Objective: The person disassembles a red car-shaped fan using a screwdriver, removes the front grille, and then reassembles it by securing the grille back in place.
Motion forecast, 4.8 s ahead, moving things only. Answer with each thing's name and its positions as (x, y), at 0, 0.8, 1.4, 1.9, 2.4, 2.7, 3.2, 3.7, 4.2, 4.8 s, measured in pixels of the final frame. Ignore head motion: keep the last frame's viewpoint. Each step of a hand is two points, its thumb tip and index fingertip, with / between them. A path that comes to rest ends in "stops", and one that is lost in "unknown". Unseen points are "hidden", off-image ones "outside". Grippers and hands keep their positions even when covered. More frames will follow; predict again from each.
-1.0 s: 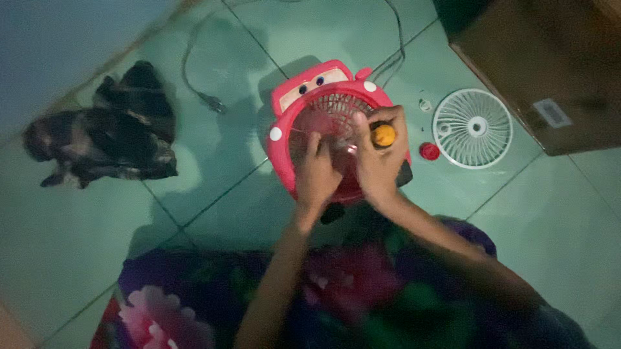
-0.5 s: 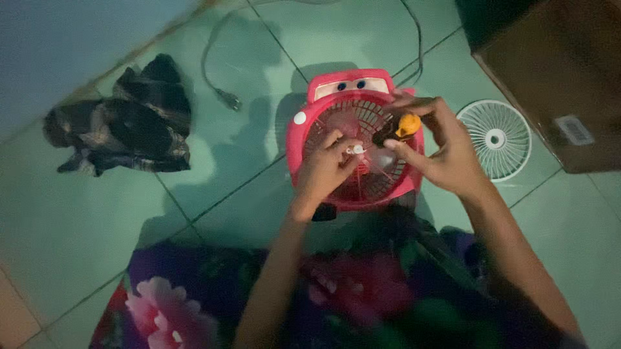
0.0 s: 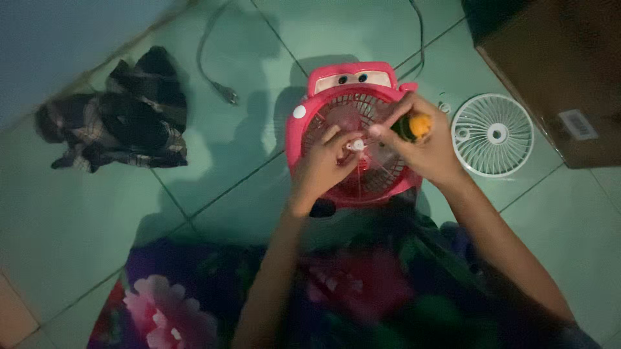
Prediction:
screwdriver with orange and black handle: (409, 127) (402, 139) (398, 142) (388, 139) (397, 139) (399, 129) (393, 127) (386, 138) (396, 128) (371, 149)
left hand: (360, 155)/(357, 136) (361, 151)/(352, 140) (360, 152)/(344, 144) (353, 154)/(347, 138) (357, 152)/(353, 138) (360, 151)/(354, 136) (358, 153)/(354, 137) (358, 155)/(356, 143) (359, 151)/(353, 136) (357, 159)/(350, 145)
right hand: (372, 131)/(384, 121) (374, 131)/(398, 120) (364, 139)/(381, 131) (406, 144)/(380, 124) (384, 142)/(415, 125) (381, 117)/(386, 112) (409, 125)/(388, 114) (368, 150)/(389, 126) (362, 125)/(370, 121) (363, 169)/(366, 137)

